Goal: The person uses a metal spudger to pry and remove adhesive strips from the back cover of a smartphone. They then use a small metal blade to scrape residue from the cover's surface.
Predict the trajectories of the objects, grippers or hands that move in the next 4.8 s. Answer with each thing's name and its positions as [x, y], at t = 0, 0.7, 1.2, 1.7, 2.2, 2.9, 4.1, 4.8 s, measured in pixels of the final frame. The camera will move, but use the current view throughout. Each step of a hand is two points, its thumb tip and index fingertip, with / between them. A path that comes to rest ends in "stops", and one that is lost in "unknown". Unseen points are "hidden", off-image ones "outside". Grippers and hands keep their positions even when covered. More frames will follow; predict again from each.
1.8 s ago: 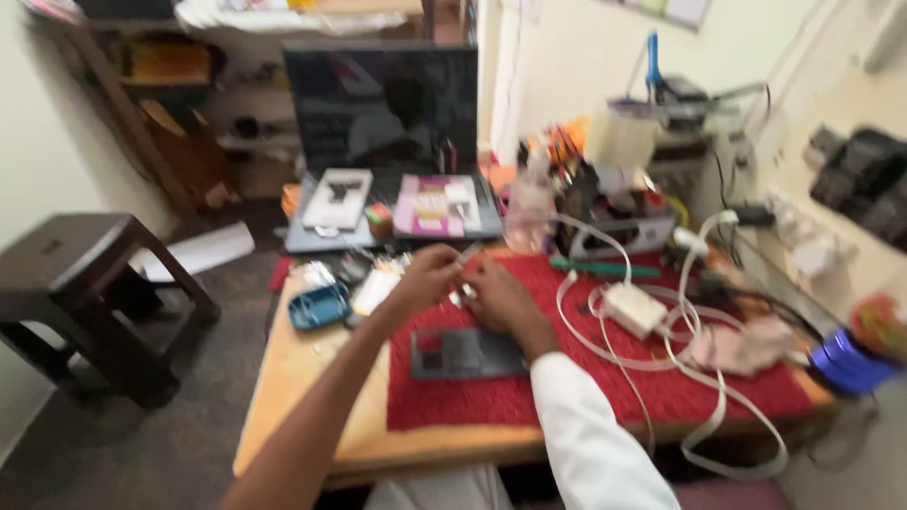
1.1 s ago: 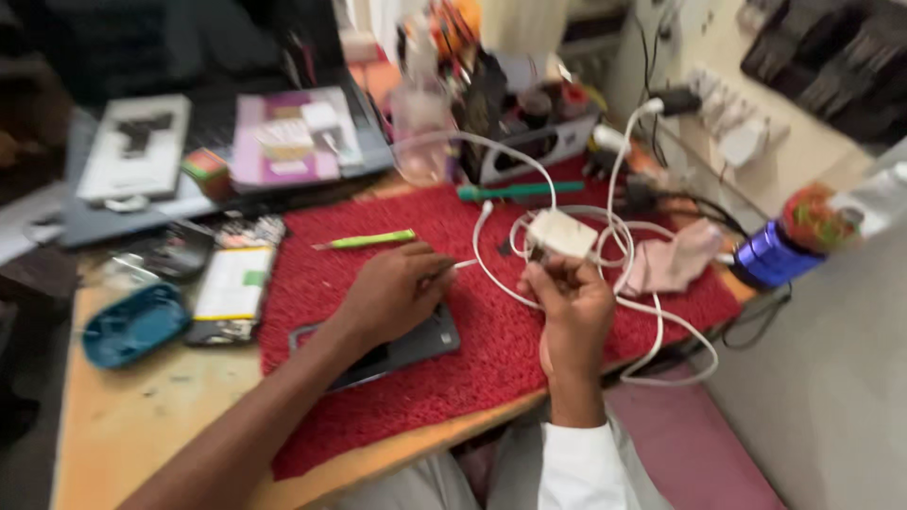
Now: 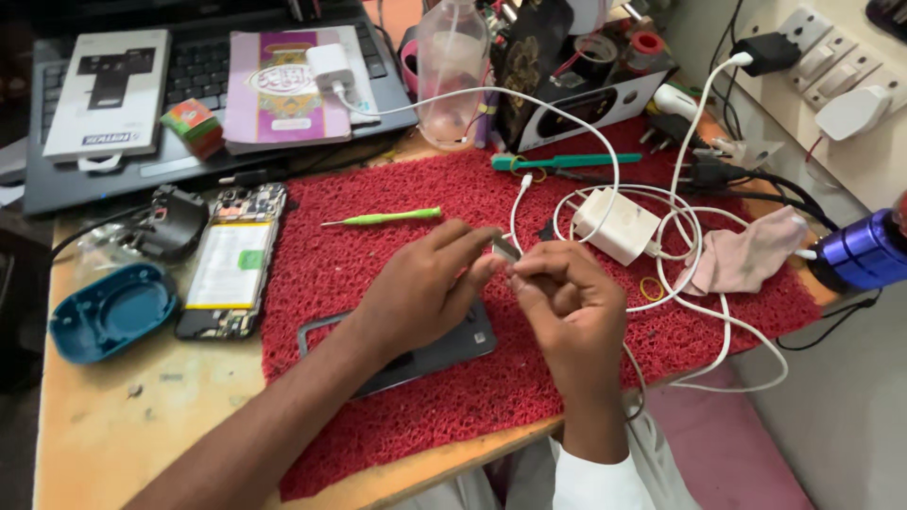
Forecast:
left hand: [493, 269]/[498, 236] [491, 262]/[502, 237] [503, 278]/[508, 247] [500, 278]/[506, 252] [502, 287]/[502, 251] [500, 285]/[502, 253] [495, 278]/[496, 236] [496, 268]/[498, 248]
right hand: [515, 284]/[521, 274] [536, 256]/[520, 251] [523, 259]/[506, 262] [527, 261]/[514, 261] [525, 266]/[515, 267] [526, 267]/[516, 268] [535, 262]/[520, 269] [532, 260]/[519, 269]

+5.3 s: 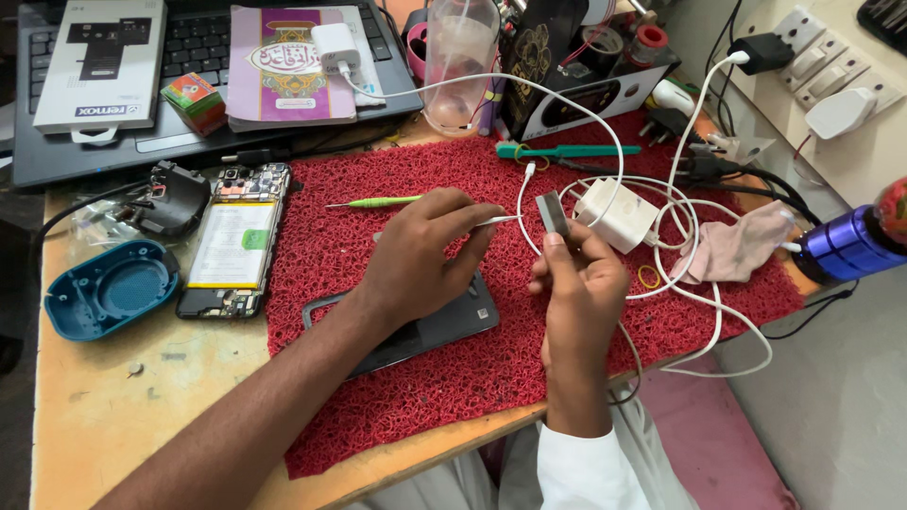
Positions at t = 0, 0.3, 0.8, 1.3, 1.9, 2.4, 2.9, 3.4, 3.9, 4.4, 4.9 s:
dark gray phone back cover: [405, 326] [405, 326] [405, 326] [405, 326] [405, 326] [405, 326] [397, 365] [470, 224] [486, 217] [459, 213] [430, 193]
metal tweezers: [495, 221] [495, 223] [505, 217] [562, 218] [573, 200] [568, 197] [568, 199] [574, 204] [603, 208] [590, 219] [520, 219]
small metal razor blade: [551, 215] [507, 270] stops
left hand: [491, 233]/[498, 215] [490, 234]/[499, 217] [494, 235]/[504, 208] [499, 228]/[501, 227] [490, 312]/[497, 280] [466, 358]/[496, 301] [463, 390]/[485, 298] [439, 133]/[440, 121] [423, 150]/[443, 133] [474, 203]/[484, 165] [442, 183]/[445, 167]
right hand: [550, 234]/[547, 224] [543, 232]/[564, 207] [517, 244]/[527, 220] [553, 229]/[547, 218] [566, 227]/[572, 212] [565, 224]/[570, 211] [566, 225]/[566, 213] [561, 228]/[580, 216] [551, 242]/[583, 202] [561, 229]/[568, 204] [517, 233]/[521, 203]

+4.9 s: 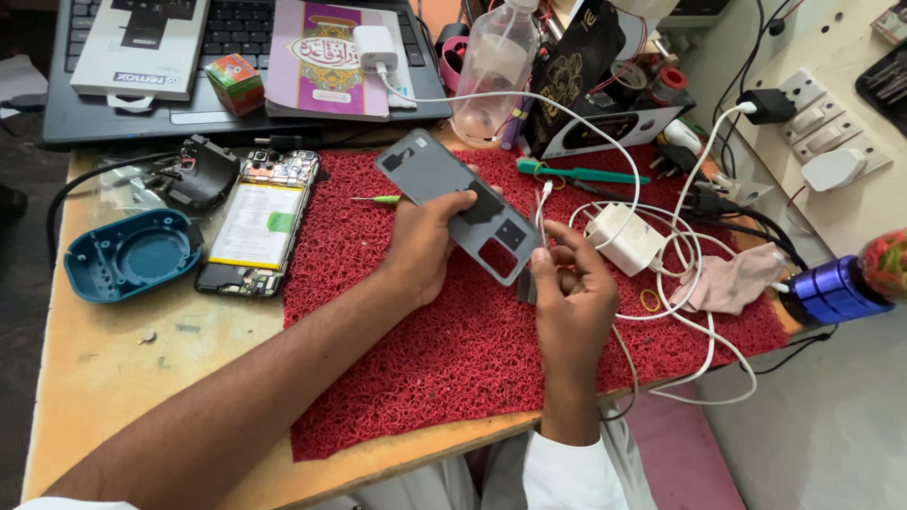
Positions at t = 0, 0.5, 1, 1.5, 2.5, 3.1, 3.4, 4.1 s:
metal tweezers: [541, 241] [523, 243] stops
left hand: [469, 197]/[473, 182] [468, 199]/[469, 180] [473, 206]/[474, 186] [476, 207]/[472, 191] [477, 211]/[477, 196] [477, 213]/[479, 195] [480, 210]/[479, 197] [485, 209]/[482, 202]
right hand: [538, 254]/[544, 225] [522, 261]/[529, 243] stops

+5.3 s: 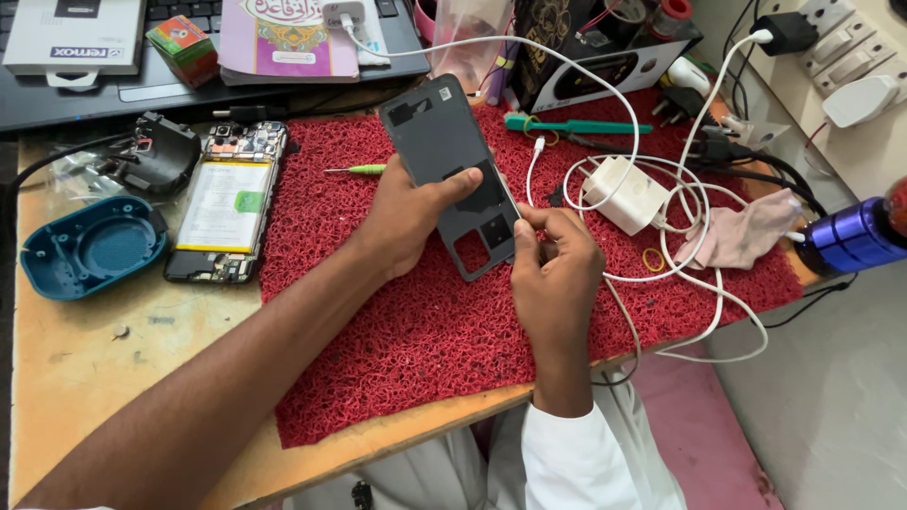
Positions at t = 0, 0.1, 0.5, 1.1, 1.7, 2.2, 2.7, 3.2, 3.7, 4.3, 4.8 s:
left hand: [475, 176]/[472, 161] [474, 173]/[470, 159] [468, 168]/[462, 155] [478, 175]/[474, 169] [479, 182]/[475, 162] [466, 166]/[463, 154] [475, 176]/[472, 166] [476, 176]/[469, 158] [480, 183]/[472, 164] [466, 170]/[457, 147] [464, 167]/[458, 151]

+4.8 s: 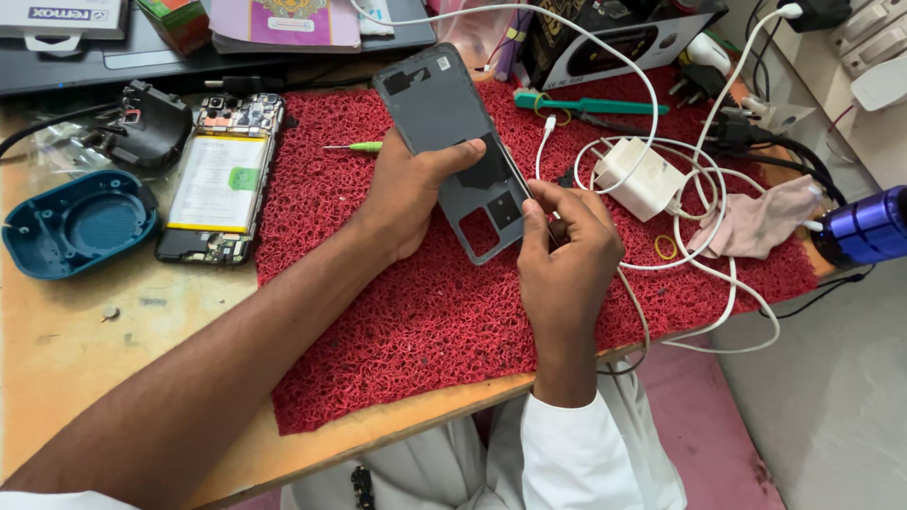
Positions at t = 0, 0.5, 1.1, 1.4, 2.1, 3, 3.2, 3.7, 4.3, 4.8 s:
left hand: [476, 147]/[469, 129] [477, 148]/[473, 132] [478, 151]/[474, 131] [479, 154]/[476, 134] [476, 153]/[476, 138] [479, 156]/[483, 146] [479, 157]/[481, 145] [479, 157]/[481, 146] [478, 157]/[478, 142] [479, 156]/[478, 138]

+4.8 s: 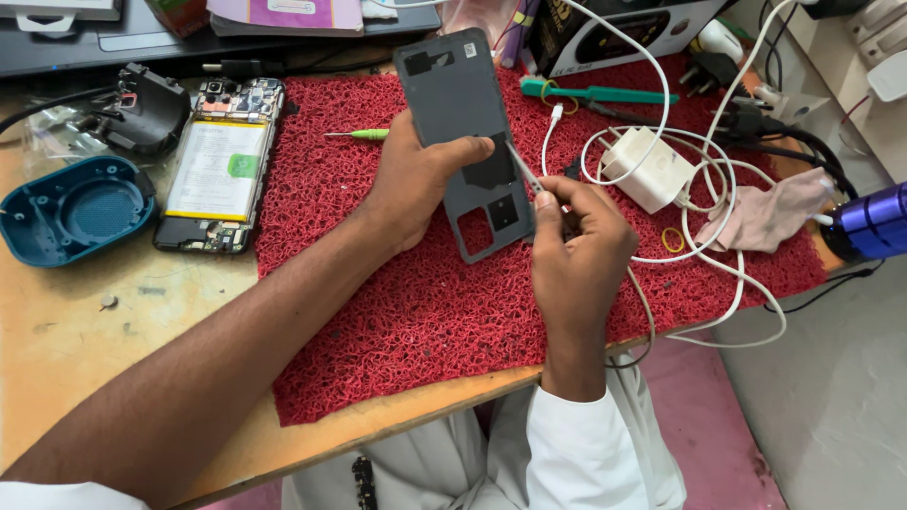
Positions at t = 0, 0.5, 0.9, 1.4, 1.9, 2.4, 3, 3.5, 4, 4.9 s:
dark gray phone back cover: [463, 144] [466, 148] [506, 158] [583, 122] [530, 91] [514, 92] [522, 102] [523, 121] [519, 126] [523, 112]
metal tweezers: [534, 184] [560, 180] [563, 183] [610, 179] [544, 167] [538, 180] [535, 189] [531, 199] [526, 201] [541, 195]
left hand: [484, 145]/[483, 126] [480, 142]/[477, 119] [506, 160]/[513, 145] [523, 188]/[531, 184] [471, 112]/[485, 123] [457, 97]/[482, 111] [464, 103]/[487, 121] [467, 112]/[484, 127] [469, 113]/[487, 131] [470, 105]/[485, 122]
right hand: [543, 195]/[540, 179] [540, 184]/[548, 173] [541, 201]/[541, 199] [570, 190]/[568, 192] [550, 176]/[554, 163] [536, 190]/[543, 169] [534, 197]/[536, 174] [531, 202]/[529, 188] [526, 202]/[526, 189] [535, 197]/[536, 183]

